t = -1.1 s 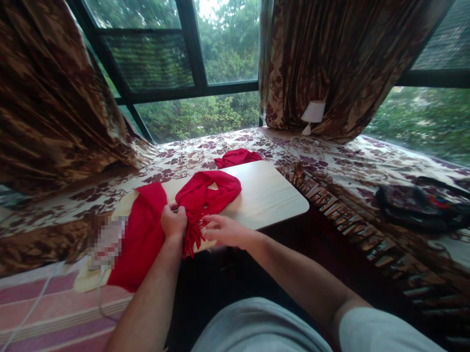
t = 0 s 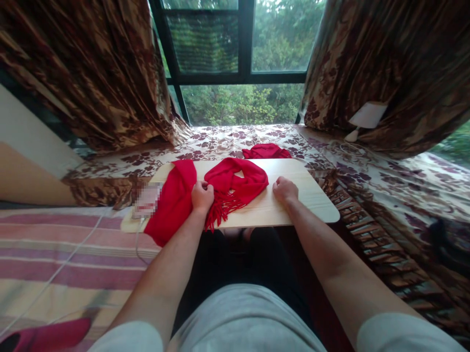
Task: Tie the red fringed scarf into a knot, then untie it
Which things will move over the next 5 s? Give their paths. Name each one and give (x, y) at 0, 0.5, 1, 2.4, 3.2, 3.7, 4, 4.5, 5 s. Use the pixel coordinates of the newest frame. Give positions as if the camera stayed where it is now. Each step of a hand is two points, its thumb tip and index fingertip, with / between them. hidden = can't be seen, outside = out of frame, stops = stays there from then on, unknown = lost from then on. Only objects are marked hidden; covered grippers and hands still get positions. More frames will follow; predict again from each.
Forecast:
left hand: (209, 186)/(208, 184) (209, 185)/(207, 183) (209, 185)/(207, 183) (210, 184)/(209, 182) (253, 186)/(252, 189) (248, 190)/(246, 191) (247, 191)/(246, 190) (245, 191)/(246, 193) (235, 201)/(232, 200)
right hand: (277, 183)/(277, 184) (277, 183)/(277, 183) (272, 186)/(272, 176) (261, 185)/(259, 183) (265, 184)/(261, 182) (264, 186)/(261, 183) (261, 187)/(258, 181) (264, 184)/(260, 179) (262, 187)/(258, 186)

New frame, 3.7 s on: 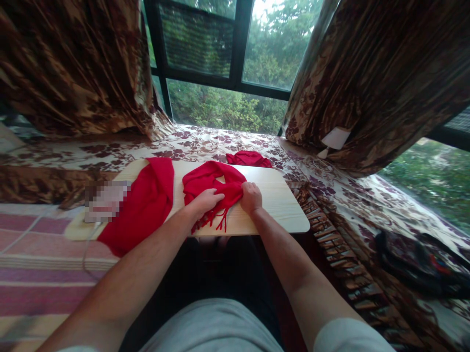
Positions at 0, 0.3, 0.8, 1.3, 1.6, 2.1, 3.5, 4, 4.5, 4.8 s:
red fringed scarf: (213, 182) (213, 182) (212, 181) (212, 185) (214, 188) stops
left hand: (227, 197)/(225, 197) (227, 197)/(225, 196) (224, 198)/(225, 200) (213, 207)/(209, 206) (209, 197)/(206, 196) (190, 184)/(191, 180) (196, 187)/(195, 184) stops
right hand: (244, 193)/(241, 190) (241, 194)/(239, 188) (244, 191)/(241, 186) (242, 194)/(238, 193) (248, 189)/(242, 186) (258, 183)/(255, 184) (254, 183)/(251, 188) stops

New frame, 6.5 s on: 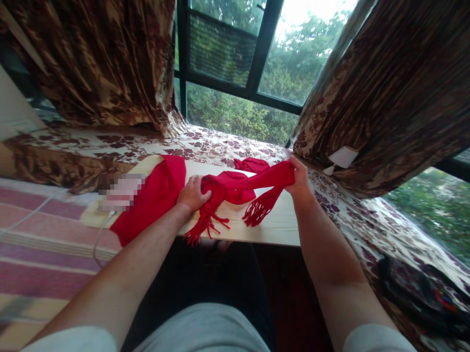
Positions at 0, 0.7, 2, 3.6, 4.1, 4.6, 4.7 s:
left hand: (209, 190)/(203, 177) (209, 190)/(204, 179) (209, 194)/(208, 173) (206, 186)/(205, 181) (202, 189)/(204, 181) (207, 190)/(208, 189) (208, 190)/(208, 189)
right hand: (285, 155)/(283, 163) (223, 192)/(222, 191) (234, 187)/(227, 180) (224, 232)/(221, 226) unknown

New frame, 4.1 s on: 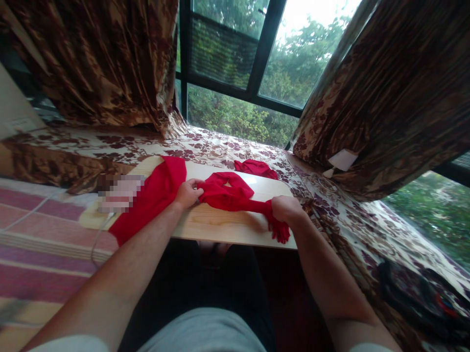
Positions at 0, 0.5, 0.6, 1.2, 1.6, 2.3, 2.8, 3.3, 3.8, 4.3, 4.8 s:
red fringed scarf: (228, 194) (231, 196) (230, 196) (231, 198) (231, 198) (230, 203) (230, 204) (237, 197) (251, 195) (250, 192) (256, 172)
left hand: (203, 190)/(204, 183) (208, 192)/(208, 191) (208, 192)/(208, 191) (210, 196)/(210, 199) (213, 201)/(213, 200) (211, 200)/(214, 199) (213, 195)/(215, 197) (213, 201)/(211, 199) (211, 199)/(212, 200) (237, 188)/(236, 173) (239, 195)/(243, 186)

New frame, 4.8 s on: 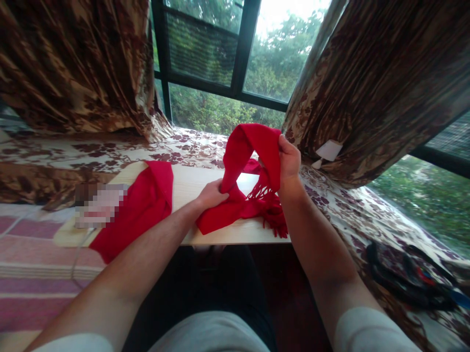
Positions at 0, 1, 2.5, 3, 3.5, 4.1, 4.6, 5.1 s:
red fringed scarf: (242, 171) (218, 199) (227, 183) (225, 179) (217, 177) (210, 187) (207, 201) (207, 205)
left hand: (228, 195)/(232, 186) (202, 151)/(203, 151) (226, 126)/(228, 133) unknown
right hand: (276, 130)/(263, 135) (243, 191)/(246, 190) (224, 183)/(223, 179) (235, 199)/(228, 192) (245, 210)/(236, 202) (249, 193)/(249, 192) (245, 197)/(246, 196) (234, 217)/(233, 212)

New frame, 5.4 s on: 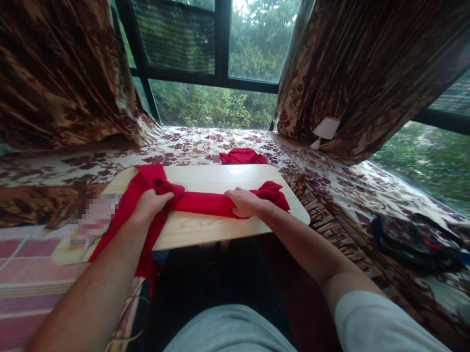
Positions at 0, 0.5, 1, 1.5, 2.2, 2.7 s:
red fringed scarf: (205, 202) (199, 194) (180, 193) (182, 185) (187, 181) (187, 197)
left hand: (174, 196)/(168, 197) (140, 187)/(131, 182) (79, 183)/(72, 178) (102, 178)/(104, 173) (103, 179)/(90, 170) (111, 191)/(94, 181)
right hand: (234, 207)/(226, 198) (252, 184)/(244, 182) (260, 191)/(254, 186) (258, 185)/(257, 181) (266, 167)/(258, 159) (255, 192)/(245, 181)

